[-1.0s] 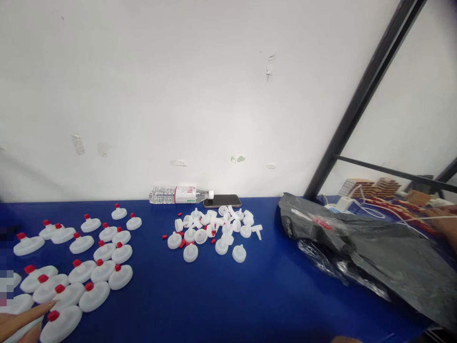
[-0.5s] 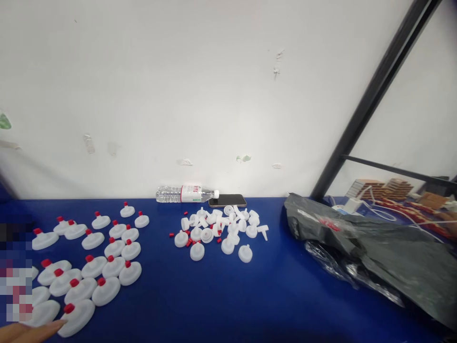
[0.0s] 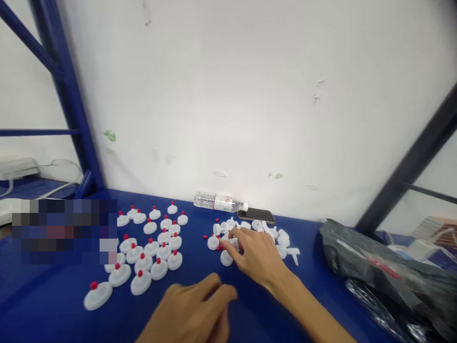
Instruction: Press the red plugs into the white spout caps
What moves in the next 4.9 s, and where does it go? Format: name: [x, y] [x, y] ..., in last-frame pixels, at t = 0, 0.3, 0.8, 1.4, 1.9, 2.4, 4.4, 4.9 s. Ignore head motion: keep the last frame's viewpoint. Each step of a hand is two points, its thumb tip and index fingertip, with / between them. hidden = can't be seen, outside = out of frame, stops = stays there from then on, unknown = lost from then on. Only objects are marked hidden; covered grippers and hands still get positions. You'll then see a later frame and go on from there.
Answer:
white spout cap: [226, 257] [226, 252] [226, 242] [212, 287] [213, 274] [212, 271] hidden hidden
left hand: [213, 300]/[233, 304] [253, 245]/[252, 244] [236, 244]/[231, 206] [219, 300]/[226, 282] [222, 282]/[220, 270] [220, 270]/[217, 258] unknown
right hand: [224, 239]/[229, 239] [237, 246]/[236, 254] [234, 227]/[236, 244] [225, 247]/[223, 247] [221, 246]/[220, 247] [212, 259]/[220, 261] [221, 234]/[219, 234] [221, 244]/[220, 246]

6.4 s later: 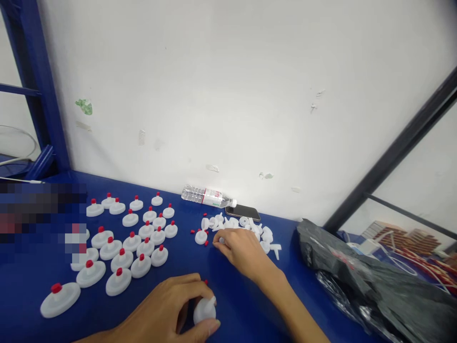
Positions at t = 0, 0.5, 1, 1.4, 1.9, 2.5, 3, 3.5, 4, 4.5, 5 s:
white spout cap: [204, 311] [202, 284] [203, 286] [205, 272] [186, 263] [189, 260] stops
white spout cap: [201, 236] [201, 236] [201, 236] [201, 236] [201, 236] [201, 236] [212, 236] [206, 296] [203, 327] [199, 284] [199, 281]
small red plug: hidden hidden [202, 269] [209, 252] [189, 253] stops
small red plug: [206, 282] [206, 282] [206, 282] [206, 282] [206, 282] [206, 282] [206, 282] [206, 282] [207, 278] [209, 270] [211, 260]
left hand: [216, 321]/[211, 313] [218, 279]/[211, 294] [219, 285]/[211, 296] [217, 276]/[213, 283] [206, 304]/[203, 333] [207, 300]/[203, 330] [211, 298]/[212, 304] [217, 307]/[207, 317] outside/[203, 342] [212, 292]/[209, 303] [210, 279]/[207, 287]
right hand: [218, 242]/[214, 245] [203, 257]/[197, 256] [201, 281]/[204, 271] [204, 261]/[208, 253] [182, 258]/[185, 255] [210, 234]/[204, 224] [215, 232]/[215, 227] [208, 261]/[210, 265] [205, 289]/[206, 283] [209, 247]/[211, 248] [209, 269]/[206, 260]

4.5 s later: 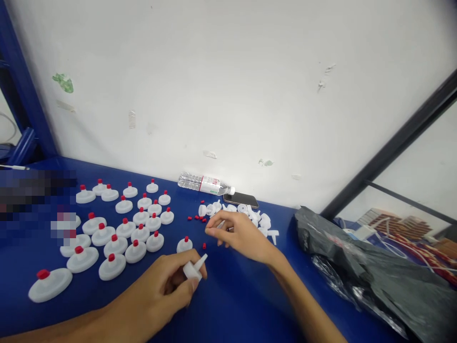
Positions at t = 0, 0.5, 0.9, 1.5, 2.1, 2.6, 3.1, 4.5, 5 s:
white spout cap: [193, 270] [193, 267] [192, 266] [192, 259] [198, 261] [188, 223] [174, 227] stops
white spout cap: hidden hidden hidden hidden hidden hidden hidden [204, 264] [208, 276]
small red plug: [204, 255] [205, 246] [204, 245] [202, 241] [202, 241] [191, 215] hidden [176, 218] [176, 218]
left hand: [207, 277]/[204, 287] [205, 265]/[203, 272] [205, 265]/[201, 271] [207, 271]/[203, 255] [209, 266]/[197, 239] [206, 282]/[199, 308] [206, 281]/[198, 308] [214, 278]/[209, 283] [209, 285]/[208, 288]
right hand: [205, 234]/[207, 234] [204, 255]/[201, 246] [204, 261]/[205, 247] [200, 254]/[205, 245] [198, 249]/[201, 239] [189, 219]/[184, 216] [171, 221]/[171, 218] [203, 234]/[200, 239] [192, 234]/[189, 237]

